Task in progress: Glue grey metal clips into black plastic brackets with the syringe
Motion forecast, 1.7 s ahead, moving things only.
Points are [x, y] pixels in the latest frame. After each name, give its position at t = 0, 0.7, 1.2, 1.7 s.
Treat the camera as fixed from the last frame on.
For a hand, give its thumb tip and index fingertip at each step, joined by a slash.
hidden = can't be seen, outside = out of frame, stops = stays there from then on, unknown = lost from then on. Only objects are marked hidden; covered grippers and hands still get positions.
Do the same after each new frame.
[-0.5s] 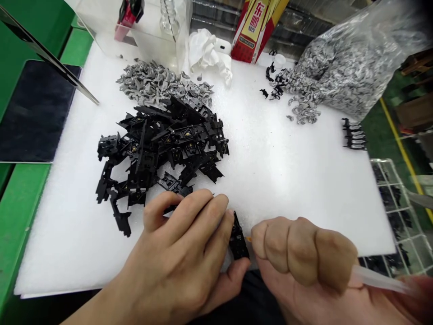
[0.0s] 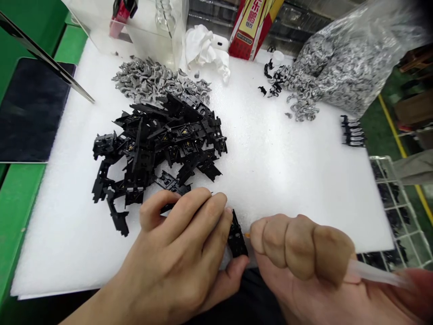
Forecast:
clear syringe with orange needle tip: [328, 262] [334, 260] [311, 255] [311, 258]
left hand: [245, 251]/[235, 220] [239, 248]/[233, 220] [239, 248]/[231, 219] [235, 246]/[230, 220]
right hand: outside/[338, 285] [426, 271]/[336, 283] [414, 267]/[323, 277] [415, 270]/[324, 278]

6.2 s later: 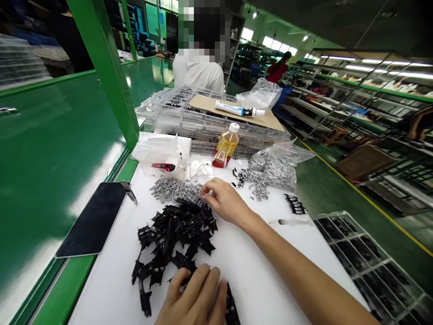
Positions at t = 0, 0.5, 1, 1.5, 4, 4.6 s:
right hand: [200, 196]/[204, 196] [204, 199]/[202, 199] [258, 267]/[248, 267] [264, 274]/[256, 272] unknown

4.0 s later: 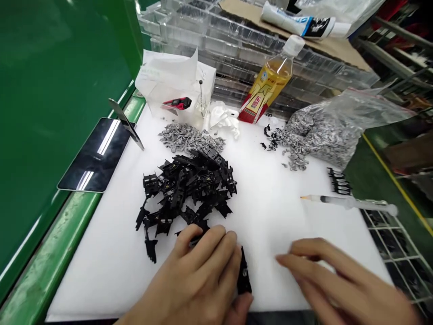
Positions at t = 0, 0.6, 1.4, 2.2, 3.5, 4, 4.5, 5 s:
clear syringe with orange needle tip: [350, 203] [350, 203] [350, 203] [350, 203] [350, 203] [350, 203] [343, 223] [335, 245]
black plastic bracket: [244, 273] [246, 275] [245, 276] [253, 258] [354, 201] [348, 199] stops
small grey metal clip: hidden [255, 281] hidden [252, 262] hidden hidden hidden hidden
left hand: [253, 287]/[245, 255] [253, 288]/[244, 255] [251, 292]/[249, 257] [234, 276]/[244, 267] unknown

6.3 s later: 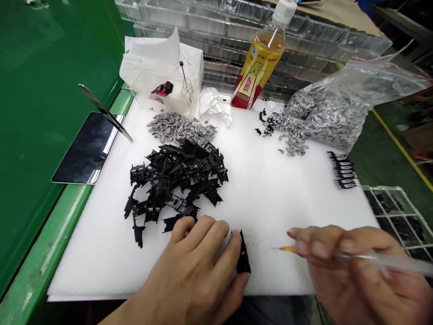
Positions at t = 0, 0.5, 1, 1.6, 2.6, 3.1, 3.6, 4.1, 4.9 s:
clear syringe with orange needle tip: [359, 259] [312, 256] [313, 263] [315, 267] [319, 276] [325, 284] [326, 285] [325, 282] [330, 284]
right hand: [348, 254]/[342, 253] [383, 243]/[326, 277] [383, 261]/[325, 286] [385, 270]/[326, 290] [405, 282]/[330, 296] [405, 302]/[332, 310] [396, 291]/[330, 311] [393, 279]/[332, 304] [366, 274]/[324, 302]

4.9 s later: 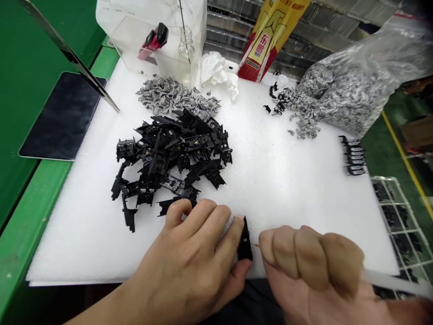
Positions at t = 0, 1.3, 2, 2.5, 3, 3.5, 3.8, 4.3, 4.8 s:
clear syringe with orange needle tip: [338, 269] [321, 264] [324, 270] [327, 273] [329, 275] [328, 274] [325, 278] [290, 118] [293, 115]
black plastic bracket: [244, 241] [243, 239] [244, 240] [244, 240] [244, 240] [244, 239] [243, 239] [239, 241] [236, 237]
left hand: [245, 251]/[242, 223] [244, 252]/[241, 225] [245, 255]/[241, 228] [245, 254]/[241, 227] [247, 252]/[241, 225] [248, 252]/[241, 225] [246, 252]/[241, 224] [247, 253]/[237, 222] [233, 230]/[230, 221]
right hand: [405, 266]/[335, 289] [419, 262]/[333, 286] outside/[336, 296] [429, 298]/[333, 303] [409, 280]/[329, 298] [419, 293]/[330, 303] [423, 292]/[326, 309] [388, 45]/[312, 92] [182, 79]/[193, 86]

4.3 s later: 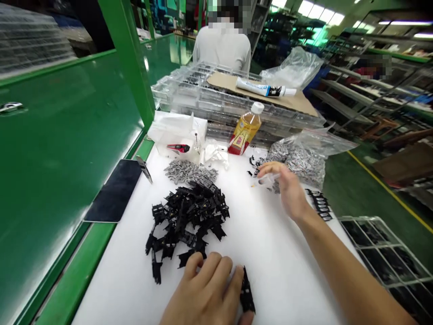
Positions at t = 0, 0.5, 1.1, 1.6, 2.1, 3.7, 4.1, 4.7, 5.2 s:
small grey metal clip: hidden hidden [216, 168] [237, 215] [260, 268] hidden hidden hidden hidden
small grey metal clip: hidden hidden hidden hidden hidden hidden hidden [258, 250] [248, 294]
left hand: [254, 303]/[242, 272] [240, 280]/[237, 272] [250, 294]/[238, 272] [251, 302]/[245, 271] [252, 305]/[247, 272] [251, 294]/[247, 269] unknown
right hand: [295, 165]/[272, 178] [198, 164]/[204, 166] [218, 173]/[217, 177] [269, 273]/[257, 269] [270, 270]/[263, 272] [292, 197]/[287, 197] [276, 190]/[273, 195] [267, 251]/[261, 253] [263, 299]/[254, 307]

